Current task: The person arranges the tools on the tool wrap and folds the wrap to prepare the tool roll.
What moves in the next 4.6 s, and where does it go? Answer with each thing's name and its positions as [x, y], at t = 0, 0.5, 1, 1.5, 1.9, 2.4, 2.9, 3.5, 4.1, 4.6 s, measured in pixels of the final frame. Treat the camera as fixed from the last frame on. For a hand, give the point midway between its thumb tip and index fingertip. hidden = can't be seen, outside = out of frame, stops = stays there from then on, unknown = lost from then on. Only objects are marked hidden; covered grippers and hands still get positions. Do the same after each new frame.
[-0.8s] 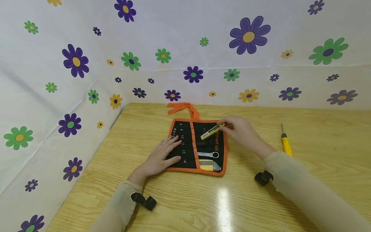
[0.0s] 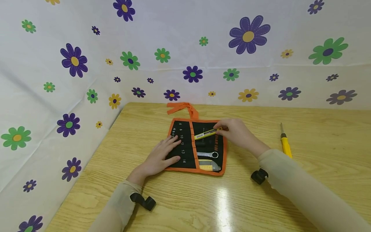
slim yellow utility knife: [207, 133] [206, 135] [206, 137] [205, 136] [205, 136] [200, 138] stops
right hand: [215, 131] [215, 134] [213, 135] [211, 135] [210, 135] [202, 137] [207, 137] [206, 137] [201, 137] [209, 137]

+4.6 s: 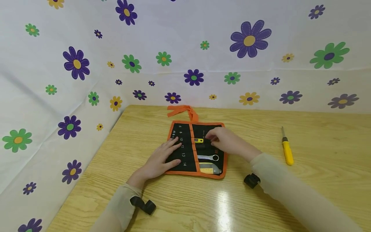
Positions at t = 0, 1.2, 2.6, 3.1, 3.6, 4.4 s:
yellow-handled screwdriver: [286, 146] [287, 147] [226, 128] [212, 128] [211, 130] [207, 133]
right hand: [210, 140] [280, 135] [235, 126] [222, 126] [221, 129] [216, 132]

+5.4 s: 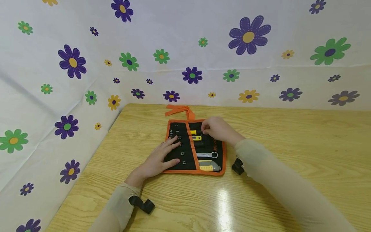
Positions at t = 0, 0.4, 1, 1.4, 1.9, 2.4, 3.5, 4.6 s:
black tool wrap with orange trim: [194, 147] [194, 147] [194, 147] [194, 147] [194, 147] [194, 143] [194, 140] [194, 136]
right hand: [203, 132] [200, 132] [204, 137] [207, 160] [208, 169] [208, 162] [208, 151] [213, 140]

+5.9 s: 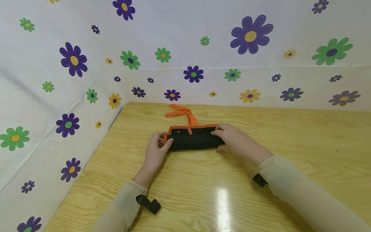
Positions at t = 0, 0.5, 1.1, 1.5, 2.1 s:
black tool wrap with orange trim: [194, 138] [194, 140] [195, 144] [197, 146] hidden

